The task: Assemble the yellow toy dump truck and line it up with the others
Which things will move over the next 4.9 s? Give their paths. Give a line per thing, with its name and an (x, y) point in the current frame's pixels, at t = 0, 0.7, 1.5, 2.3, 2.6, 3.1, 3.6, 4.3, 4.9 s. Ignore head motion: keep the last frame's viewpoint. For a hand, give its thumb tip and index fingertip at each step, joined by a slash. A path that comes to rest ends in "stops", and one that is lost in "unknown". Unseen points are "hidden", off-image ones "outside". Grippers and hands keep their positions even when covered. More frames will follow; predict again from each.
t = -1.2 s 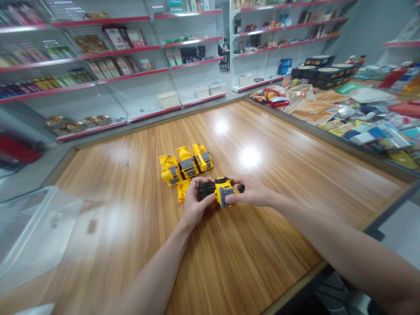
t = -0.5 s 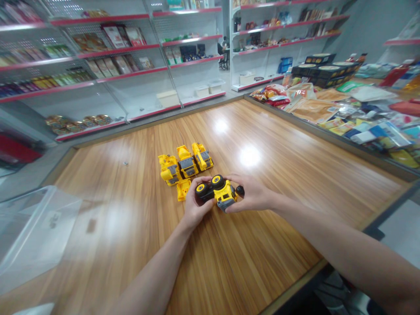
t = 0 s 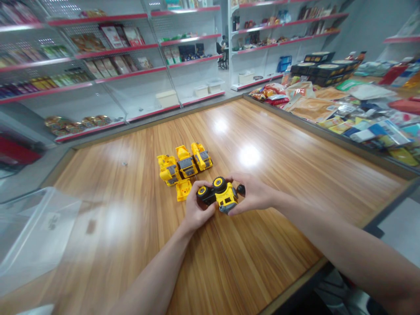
yellow toy truck cab with black wheeled chassis: (219, 194) (219, 196) (219, 192) (217, 190) (217, 190) (225, 174) (213, 181) (204, 187) (220, 204)
small black-handled screwdriver: (241, 190) (240, 191) (239, 185) (241, 184) (239, 185) (249, 181) (245, 188) (240, 199) (257, 188)
small gray screw: hidden hidden hidden hidden hidden hidden (264, 192) (264, 192) (250, 187)
left hand: (219, 204)/(210, 188) (218, 205)/(212, 190) (217, 200)/(211, 188) (216, 197)/(209, 188) (216, 198)/(208, 188) (211, 197)/(220, 187) (200, 190)/(225, 191) (206, 194)/(218, 182) (216, 212)/(233, 202)
right hand: (231, 216)/(221, 186) (231, 216)/(225, 189) (227, 200)/(223, 189) (227, 195)/(218, 182) (226, 197)/(219, 186) (229, 197)/(232, 167) unknown

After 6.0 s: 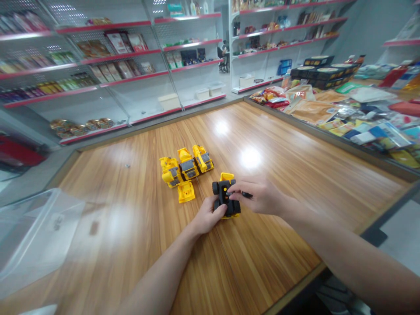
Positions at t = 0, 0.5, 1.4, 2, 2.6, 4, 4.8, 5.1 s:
small black-handled screwdriver: (246, 194) (244, 191) (242, 204) (240, 185) (231, 191) (231, 194) (229, 192) (227, 194)
small gray screw: (228, 193) (229, 202) (228, 200) (227, 199) hidden hidden hidden hidden
right hand: (234, 196)/(231, 194) (238, 199)/(230, 191) (235, 206)/(233, 206) (237, 192)/(230, 181) (232, 198)/(222, 187) (234, 196)/(223, 190) stops

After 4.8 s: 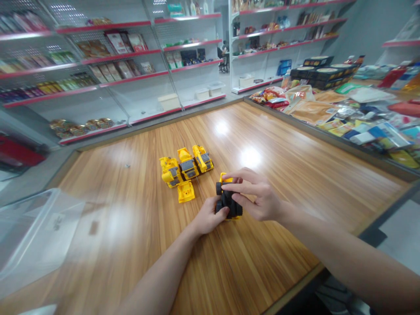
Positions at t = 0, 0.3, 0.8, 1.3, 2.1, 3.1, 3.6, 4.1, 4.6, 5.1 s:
small black-handled screwdriver: (228, 192) (227, 194) (228, 193) (228, 193) (225, 192) (225, 197) (228, 199) (226, 202) (228, 200) (232, 191)
right hand: (235, 196)/(223, 191) (235, 196)/(223, 191) (234, 197)/(223, 190) (235, 195)/(222, 189) (235, 197)/(221, 192) (235, 200)/(220, 194) (230, 203)/(225, 199) (235, 204)/(221, 200) (231, 204)/(224, 201) (233, 197)/(228, 190)

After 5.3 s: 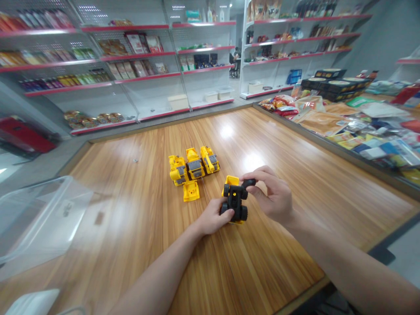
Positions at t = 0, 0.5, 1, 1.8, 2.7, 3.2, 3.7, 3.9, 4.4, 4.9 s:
yellow toy truck cab with black wheeled chassis: (234, 204) (234, 205) (234, 205) (241, 219) (235, 209) (229, 194) (223, 188) stops
small black-handled screwdriver: (247, 184) (239, 193) (238, 194) hidden hidden hidden (245, 195) (246, 192) (249, 189) (251, 185)
yellow dump bucket: (232, 182) (232, 182) (232, 182) (232, 182) (246, 185) (245, 181) (234, 200) (235, 196) (246, 187) (246, 189)
left hand: (236, 211)/(236, 209) (235, 210)/(233, 211) (235, 210)/(233, 211) (234, 228)/(246, 206) (233, 216)/(244, 202) (219, 206)/(235, 189) (215, 197)/(219, 183) (217, 196)/(218, 180) (203, 194)/(202, 182) (203, 193)/(201, 185)
right hand: (248, 189)/(244, 180) (239, 198)/(233, 192) (240, 199)/(232, 192) (252, 176)/(246, 175) (251, 184)/(248, 184) (251, 181)/(247, 179) (242, 198)/(236, 198) (243, 195)/(238, 194) (253, 186)/(250, 186) (245, 184)/(240, 181)

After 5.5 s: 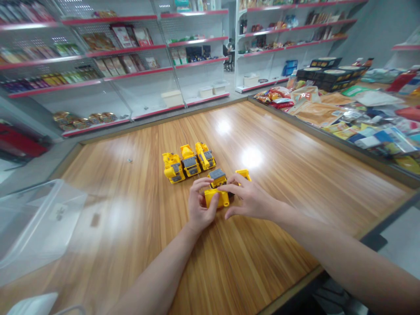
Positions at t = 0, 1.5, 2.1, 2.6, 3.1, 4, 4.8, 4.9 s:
yellow toy truck cab with black wheeled chassis: (220, 183) (218, 189) (226, 198) (230, 209) (230, 209) hidden (229, 208) (230, 208)
flat yellow truck bed plate: (217, 199) (225, 196) (229, 209) (231, 221) (231, 221) hidden (231, 220) (231, 220)
yellow dump bucket: (243, 178) (243, 178) (244, 181) (245, 183) (245, 184) (250, 188) (243, 191) (242, 191)
left hand: (217, 195)/(209, 186) (219, 191)/(213, 180) (223, 198)/(222, 185) (228, 209)/(232, 194) (228, 209)/(232, 193) unknown
right hand: (225, 214)/(219, 190) (229, 197)/(235, 192) (247, 184)/(248, 184) (247, 185)/(244, 181) (249, 184)/(248, 185) (253, 186)/(253, 187) (248, 191)/(247, 194) (246, 192)/(244, 194)

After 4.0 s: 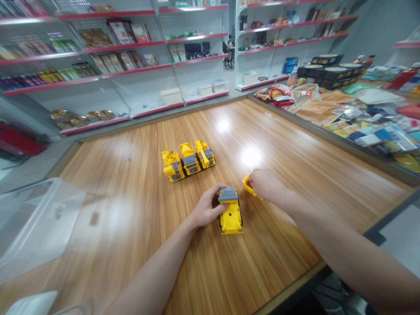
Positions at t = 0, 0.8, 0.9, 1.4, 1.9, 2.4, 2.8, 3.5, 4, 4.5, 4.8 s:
yellow toy truck cab with black wheeled chassis: hidden (229, 206) (230, 206) (230, 206) (230, 206) (231, 205) (230, 200) stops
small black-handled screwdriver: hidden hidden hidden hidden hidden hidden hidden hidden hidden (242, 201) (242, 184)
flat yellow truck bed plate: hidden (230, 219) (231, 218) (231, 219) (231, 218) (232, 218) (232, 211) (232, 214) (233, 213) (233, 213) (233, 210)
yellow dump bucket: (250, 186) (243, 189) (241, 189) (242, 186) (244, 185) (246, 187) (245, 184) (244, 180) stops
right hand: (253, 185)/(253, 186) (248, 189)/(246, 192) (246, 191)/(243, 192) (245, 190)/(244, 190) (249, 185)/(243, 184) (245, 186)/(245, 190) (242, 178)/(242, 181) (231, 208)/(232, 212) (235, 204)/(232, 210) (232, 200)/(234, 204) (240, 188)/(234, 189)

